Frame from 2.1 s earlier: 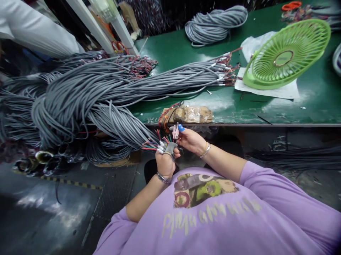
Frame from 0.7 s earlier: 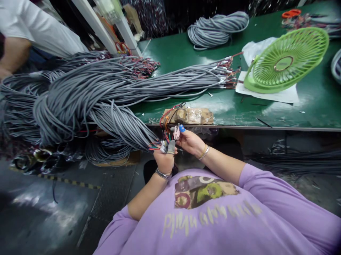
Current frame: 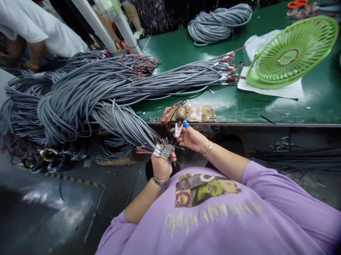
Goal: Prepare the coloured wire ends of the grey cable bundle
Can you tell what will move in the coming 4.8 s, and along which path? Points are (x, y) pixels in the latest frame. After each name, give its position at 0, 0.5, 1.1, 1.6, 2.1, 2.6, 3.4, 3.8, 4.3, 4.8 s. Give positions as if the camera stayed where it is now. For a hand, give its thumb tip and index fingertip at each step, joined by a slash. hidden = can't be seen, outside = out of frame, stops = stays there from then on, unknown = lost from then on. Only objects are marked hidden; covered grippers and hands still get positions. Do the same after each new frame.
grey cable bundle with coloured wire ends: (126, 123) (126, 123) (125, 127) (126, 129) (122, 134) (121, 136) (122, 133) (124, 132) (127, 132) (131, 127)
left hand: (170, 146)/(171, 149) (177, 140)/(175, 145) (172, 149)/(176, 149) (175, 150)/(178, 145) (166, 157)/(167, 149) (169, 167)/(170, 160) (169, 172)/(173, 163) (158, 174)/(161, 167) (181, 156)/(182, 154) (185, 155)/(186, 161)
right hand: (180, 122)/(175, 132) (178, 122)/(175, 129) (188, 125)/(184, 133) (197, 131)/(195, 135) (198, 142)/(199, 142) (183, 157)/(182, 154) (184, 155)/(182, 153) (190, 148)/(190, 148) (180, 154)/(183, 151) (181, 151)/(185, 146)

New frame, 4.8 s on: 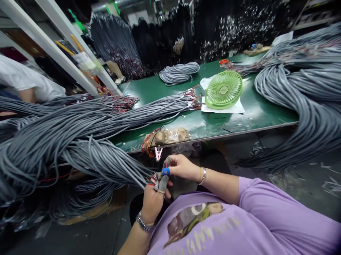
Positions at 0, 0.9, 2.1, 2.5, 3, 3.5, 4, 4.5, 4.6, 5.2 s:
grey cable bundle with coloured wire ends: (107, 161) (100, 165) stops
left hand: (168, 179)/(170, 185) (159, 178)/(161, 185) (160, 175)/(162, 184) (162, 176)/(163, 184) (159, 174)/(160, 181) (158, 175)/(160, 182) (158, 177)/(160, 186) (165, 179)/(166, 188) (164, 178)/(165, 187) (160, 174)/(161, 182)
right hand: (160, 174)/(166, 169) (158, 166)/(163, 173) (155, 173)/(161, 172) (156, 173)/(161, 172) (158, 171)/(164, 172) (163, 163)/(167, 168) (163, 169)/(163, 172) (158, 178)/(166, 176) (159, 177)/(165, 176) (167, 152)/(166, 163)

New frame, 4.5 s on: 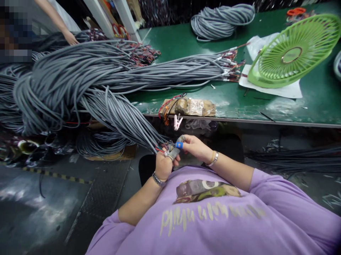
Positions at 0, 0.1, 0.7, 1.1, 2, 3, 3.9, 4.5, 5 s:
left hand: (179, 149)/(177, 157) (178, 147)/(177, 156) (176, 143)/(174, 151) (175, 135)/(174, 140) (174, 137)/(175, 143) (177, 136)/(174, 143) (175, 139)/(172, 147) (173, 137)/(174, 142) (175, 136)/(176, 141)
right hand: (174, 146)/(180, 146) (175, 145)/(179, 146) (186, 123)/(181, 135) (184, 115)/(178, 127) (184, 112)/(173, 124) (179, 111)/(172, 123) (182, 112)/(172, 123) (177, 119)/(174, 124) (179, 114)/(174, 122)

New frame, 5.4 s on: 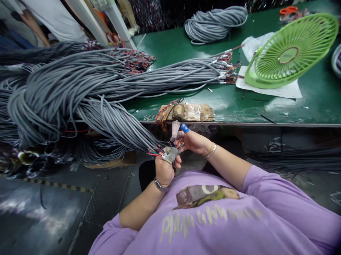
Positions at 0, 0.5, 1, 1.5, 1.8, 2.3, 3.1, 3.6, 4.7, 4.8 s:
left hand: (175, 149)/(177, 155) (184, 154)/(183, 163) (181, 152)/(180, 158) (172, 148)/(172, 152) (175, 151)/(176, 156) (175, 150)/(175, 154) (174, 147)/(176, 153) (179, 143)/(180, 150) (174, 144)/(176, 150) (174, 145)/(176, 151)
right hand: (178, 126)/(175, 140) (176, 146)/(180, 149) (176, 150)/(180, 149) (174, 150)/(180, 149) (172, 148)/(178, 149) (174, 149)/(179, 149) (178, 121)/(173, 133) (177, 117)/(171, 128) stops

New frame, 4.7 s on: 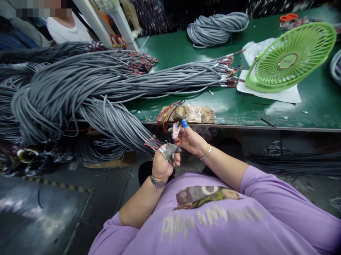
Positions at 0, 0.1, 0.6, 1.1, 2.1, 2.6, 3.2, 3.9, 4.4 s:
left hand: (175, 145)/(177, 151) (175, 146)/(176, 152) (173, 143)/(174, 147) (175, 145)/(176, 149) (183, 154)/(182, 163) (178, 151)/(178, 157) (173, 144)/(176, 150) (175, 145)/(177, 151) (173, 143)/(174, 147)
right hand: (181, 119)/(171, 130) (180, 119)/(172, 130) (177, 121)/(174, 131) (179, 119)/(173, 130) (175, 148)/(177, 149) (178, 148)/(180, 149) (178, 126)/(175, 135) (181, 120)/(173, 132) (180, 121)/(174, 133)

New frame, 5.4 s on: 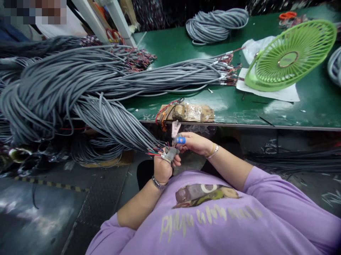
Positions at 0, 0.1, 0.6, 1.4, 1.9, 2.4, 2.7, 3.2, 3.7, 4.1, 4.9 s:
left hand: (175, 148)/(175, 155) (176, 150)/(177, 157) (177, 147)/(178, 154) (175, 147)/(178, 152) (173, 148)/(177, 153) (177, 142)/(178, 149) (179, 143)/(179, 149) (175, 145)/(177, 151) (171, 142)/(175, 148) (174, 142)/(176, 148) (178, 151)/(180, 159)
right hand: (177, 139)/(177, 143) (175, 145)/(178, 145) (179, 147)/(180, 147) (175, 146)/(179, 146) (182, 126)/(180, 138) (176, 120)/(172, 131) (176, 120)/(174, 130) (180, 118)/(172, 132) (179, 123)/(174, 133) (178, 118)/(170, 129) (175, 149)/(178, 149)

